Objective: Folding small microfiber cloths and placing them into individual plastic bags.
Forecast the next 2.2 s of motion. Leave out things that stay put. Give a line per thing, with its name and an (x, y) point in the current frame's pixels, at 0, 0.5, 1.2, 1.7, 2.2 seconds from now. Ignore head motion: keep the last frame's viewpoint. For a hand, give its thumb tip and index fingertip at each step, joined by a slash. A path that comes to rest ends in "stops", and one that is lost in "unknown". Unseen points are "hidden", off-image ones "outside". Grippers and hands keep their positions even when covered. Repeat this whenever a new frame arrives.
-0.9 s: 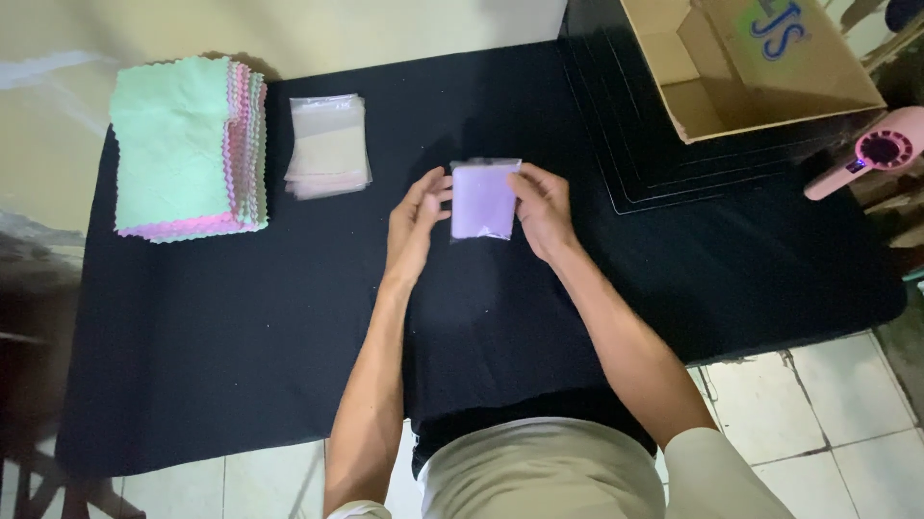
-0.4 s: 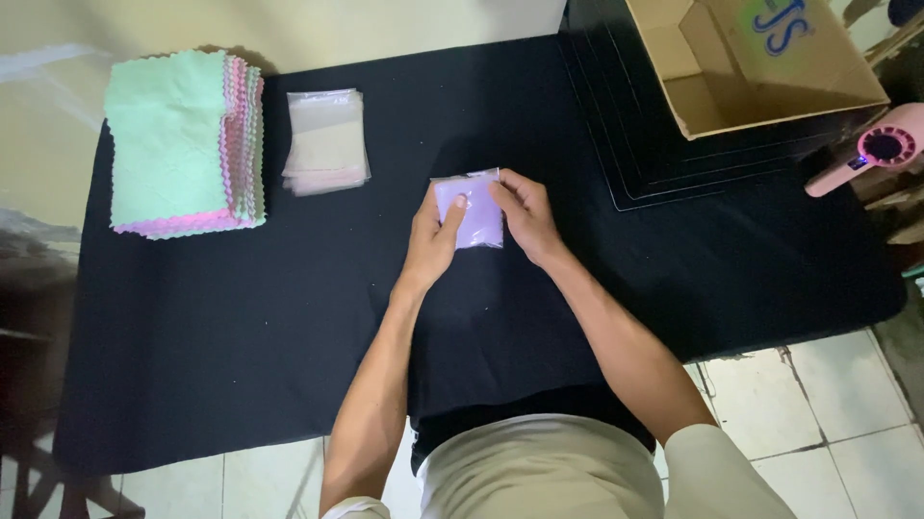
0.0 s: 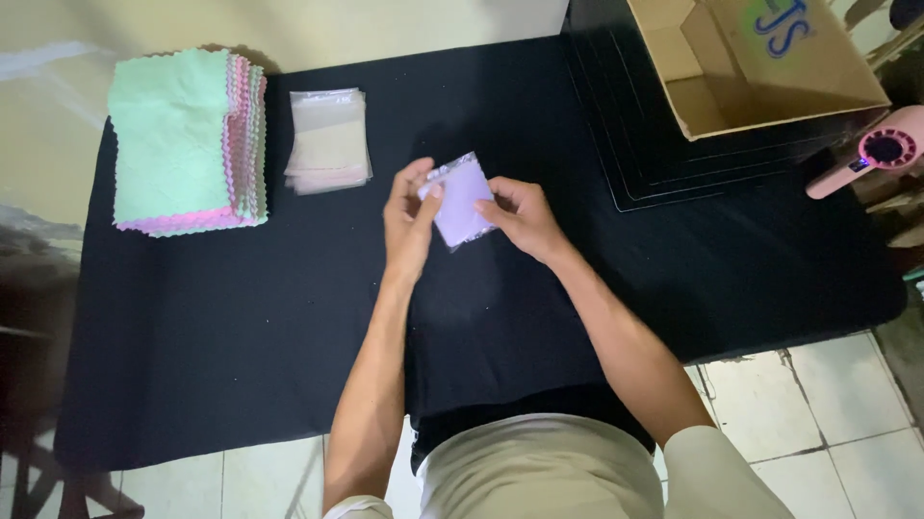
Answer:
purple cloth in clear plastic bag: (461, 202) (462, 232) (458, 239) (568, 43) (712, 41)
left hand: (441, 186)/(432, 163) (460, 204)/(446, 221) (457, 202)/(448, 223) (421, 190)/(427, 187) (429, 197)/(430, 190)
right hand: (473, 204)/(475, 207) (472, 228)/(474, 224) (473, 233)/(465, 234) (555, 137)/(566, 65) (739, 37)/(734, 3)

